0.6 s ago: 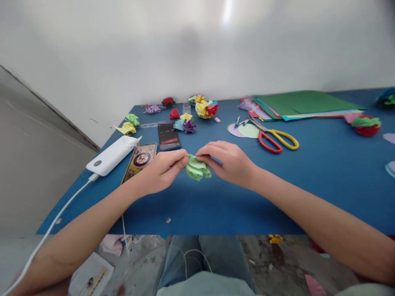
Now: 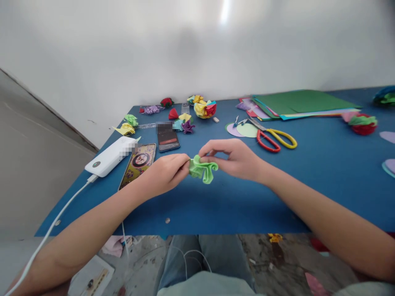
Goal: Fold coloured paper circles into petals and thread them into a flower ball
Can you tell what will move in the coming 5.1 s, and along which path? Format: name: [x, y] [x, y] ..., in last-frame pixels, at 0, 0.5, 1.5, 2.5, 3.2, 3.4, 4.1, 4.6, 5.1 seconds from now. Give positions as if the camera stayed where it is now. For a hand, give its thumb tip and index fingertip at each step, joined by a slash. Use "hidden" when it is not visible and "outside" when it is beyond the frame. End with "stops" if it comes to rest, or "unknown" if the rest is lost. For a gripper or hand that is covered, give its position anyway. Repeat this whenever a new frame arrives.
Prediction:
light green folded paper flower: [202, 169] [199, 169] [201, 185] [199, 194] [198, 186] [198, 186] [197, 182] [194, 173] [193, 178]
left hand: [189, 166]/[187, 171] [189, 164]/[190, 170] [195, 178]/[195, 182] [197, 181]/[191, 188] [195, 178]/[188, 182] [195, 177]/[186, 181] [194, 170]/[187, 179] [192, 166]/[187, 175] [188, 172]/[190, 172]
right hand: [204, 159]/[201, 160] [202, 160]/[199, 157] [206, 175]/[204, 178] [206, 182]/[204, 185] [205, 177]/[200, 182] [205, 176]/[199, 180] [203, 174]/[203, 177] [200, 174]/[198, 173] [199, 171]/[197, 173]

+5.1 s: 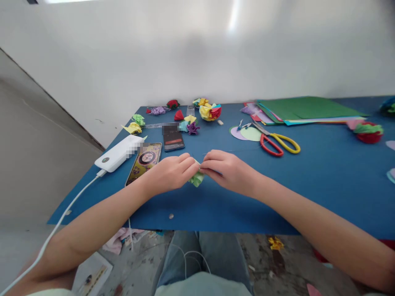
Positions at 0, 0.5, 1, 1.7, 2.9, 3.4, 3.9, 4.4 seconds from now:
light green folded paper flower: [197, 178] [196, 176] [197, 177] [198, 168] [193, 164] [191, 159] [194, 165] [196, 176]
left hand: [192, 172]/[194, 172] [193, 170]/[193, 171] [194, 172]/[195, 171] [191, 171]/[191, 173] [199, 154]/[208, 156] [200, 164]/[205, 159] [201, 174]/[202, 172] [200, 167]/[197, 165]
right hand: [203, 170]/[201, 173] [203, 169]/[199, 171] [202, 170]/[198, 170] [202, 167]/[200, 170] [203, 165]/[199, 162] [204, 169]/[198, 164] [203, 169]/[200, 163] [202, 169]/[200, 167]

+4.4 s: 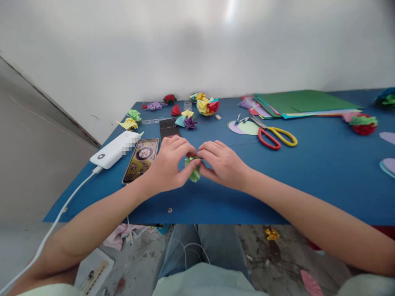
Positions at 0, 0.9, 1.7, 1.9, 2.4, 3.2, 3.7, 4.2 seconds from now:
left hand: [197, 161]/[194, 159] [195, 158]/[188, 165] [192, 161]/[193, 160] [192, 163]/[192, 163] [195, 166]/[193, 167] [191, 159]/[188, 164] stops

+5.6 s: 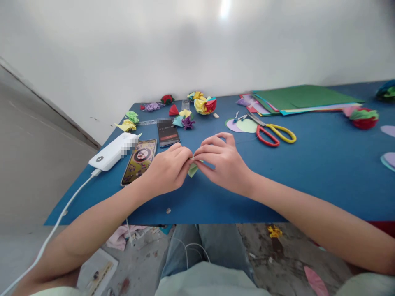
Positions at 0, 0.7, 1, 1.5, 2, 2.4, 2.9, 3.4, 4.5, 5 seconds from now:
light green folded paper flower: [193, 169] [189, 152] [188, 156] [188, 168] [190, 168] [190, 168] [187, 171] [187, 171] [190, 172] [191, 177]
left hand: [191, 162]/[189, 164] [183, 138]/[199, 159] [191, 151]/[195, 157] [191, 168]/[198, 165] [195, 165]/[192, 163] [191, 161]/[191, 164] stops
right hand: [198, 159]/[197, 164] [202, 157]/[195, 154] [200, 156]/[196, 156] [194, 164]/[196, 165] [196, 161]/[196, 164] [198, 161]/[194, 164] [195, 165]/[196, 165] [193, 164]/[196, 164] [196, 162]/[193, 163] [198, 166]/[194, 169]

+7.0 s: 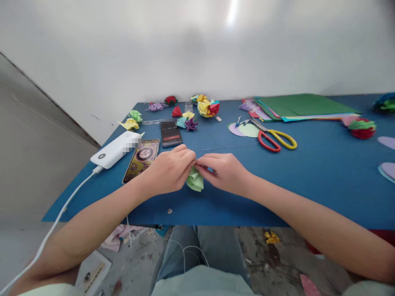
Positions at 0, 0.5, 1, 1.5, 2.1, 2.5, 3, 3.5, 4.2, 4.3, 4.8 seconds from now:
light green folded paper flower: [195, 179] [199, 178] [196, 175] [198, 169] [194, 170] [194, 169] [195, 163] [197, 155] [196, 166] [195, 169] [195, 171]
left hand: [193, 165]/[191, 168] [195, 164]/[190, 169] [194, 163]/[191, 165] [193, 158]/[191, 161] [193, 159]/[190, 161] [192, 161]/[189, 164] [192, 162]/[193, 164] [194, 164]/[191, 164] [192, 160]/[193, 159] [192, 160]/[191, 161] [192, 160]/[189, 164]
right hand: [199, 167]/[197, 170] [200, 167]/[202, 170] [200, 164]/[201, 167] [200, 161]/[200, 161] [198, 161]/[198, 160] [198, 162]/[195, 162] [199, 162]/[198, 161] [200, 161]/[199, 163] [200, 161]/[196, 158] stops

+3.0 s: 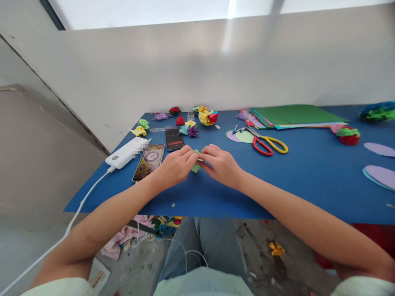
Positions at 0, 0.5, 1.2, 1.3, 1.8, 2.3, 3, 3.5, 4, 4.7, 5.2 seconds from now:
light green folded paper flower: [196, 164] [198, 157] [197, 165] [196, 168] [196, 170] [196, 173] [196, 173] [197, 153] [195, 155] stops
left hand: [193, 162]/[194, 165] [195, 163]/[192, 164] [193, 160]/[194, 160] [194, 160]/[192, 161] [193, 161]/[191, 164] [192, 163]/[192, 166] [195, 165]/[194, 167] [185, 139]/[195, 152] [196, 155]/[198, 150] [196, 156]/[196, 153] [192, 146]/[193, 151]
right hand: [199, 162]/[198, 162] [200, 161]/[200, 163] [200, 161]/[197, 159] [200, 161]/[197, 159] [200, 161]/[196, 160] [199, 163]/[196, 166] [197, 164]/[198, 166] [206, 157]/[205, 154] [202, 159]/[204, 156] [202, 159]/[203, 156] [201, 162]/[199, 156]

